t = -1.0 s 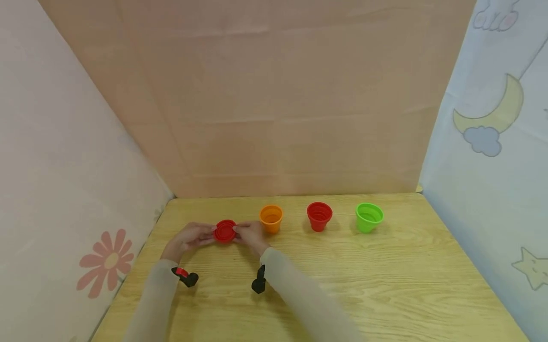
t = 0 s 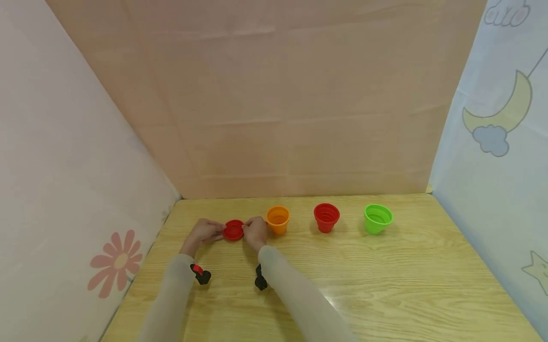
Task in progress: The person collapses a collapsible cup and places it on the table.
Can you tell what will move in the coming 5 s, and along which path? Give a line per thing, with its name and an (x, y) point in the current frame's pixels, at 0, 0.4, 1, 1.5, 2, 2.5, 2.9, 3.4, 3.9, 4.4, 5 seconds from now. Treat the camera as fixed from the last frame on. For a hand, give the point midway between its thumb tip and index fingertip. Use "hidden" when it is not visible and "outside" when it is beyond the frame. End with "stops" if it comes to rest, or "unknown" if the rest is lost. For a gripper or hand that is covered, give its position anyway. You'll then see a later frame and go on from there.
orange collapsible cup: (278, 219) (278, 219) (278, 219) (278, 219) (278, 219) (278, 221) (277, 220) (278, 221) (283, 231) (289, 249) (294, 256)
left hand: (226, 230) (227, 230) (233, 219) (255, 220) (269, 222) (277, 222) (278, 222) (279, 222) (283, 234) (289, 252) (295, 259)
right hand: (245, 229) (245, 230) (245, 230) (273, 222) (293, 221) (288, 222) (286, 221) (287, 222) (292, 234) (299, 252) (304, 260)

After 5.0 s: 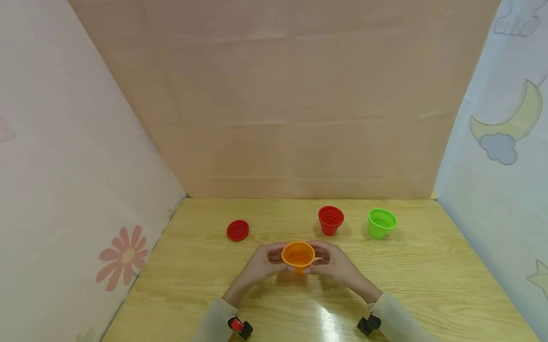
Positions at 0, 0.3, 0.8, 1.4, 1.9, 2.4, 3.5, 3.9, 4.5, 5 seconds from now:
orange collapsible cup: (298, 256) (300, 261) (302, 266) (299, 270) (301, 269) (302, 263) (303, 264) (303, 265) (304, 267) (305, 269)

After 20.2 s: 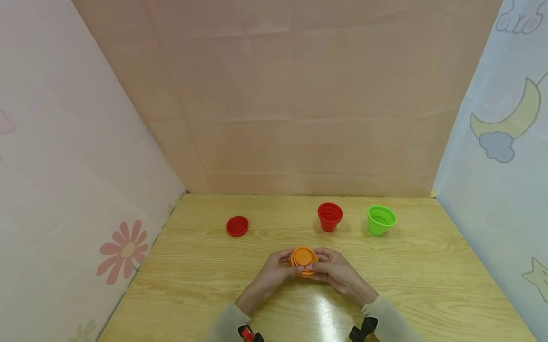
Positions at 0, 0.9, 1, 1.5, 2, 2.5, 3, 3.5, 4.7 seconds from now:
left hand: (307, 263) (307, 264) (306, 264) (306, 263) (302, 262) (303, 261) (300, 255) (300, 260) (294, 259)

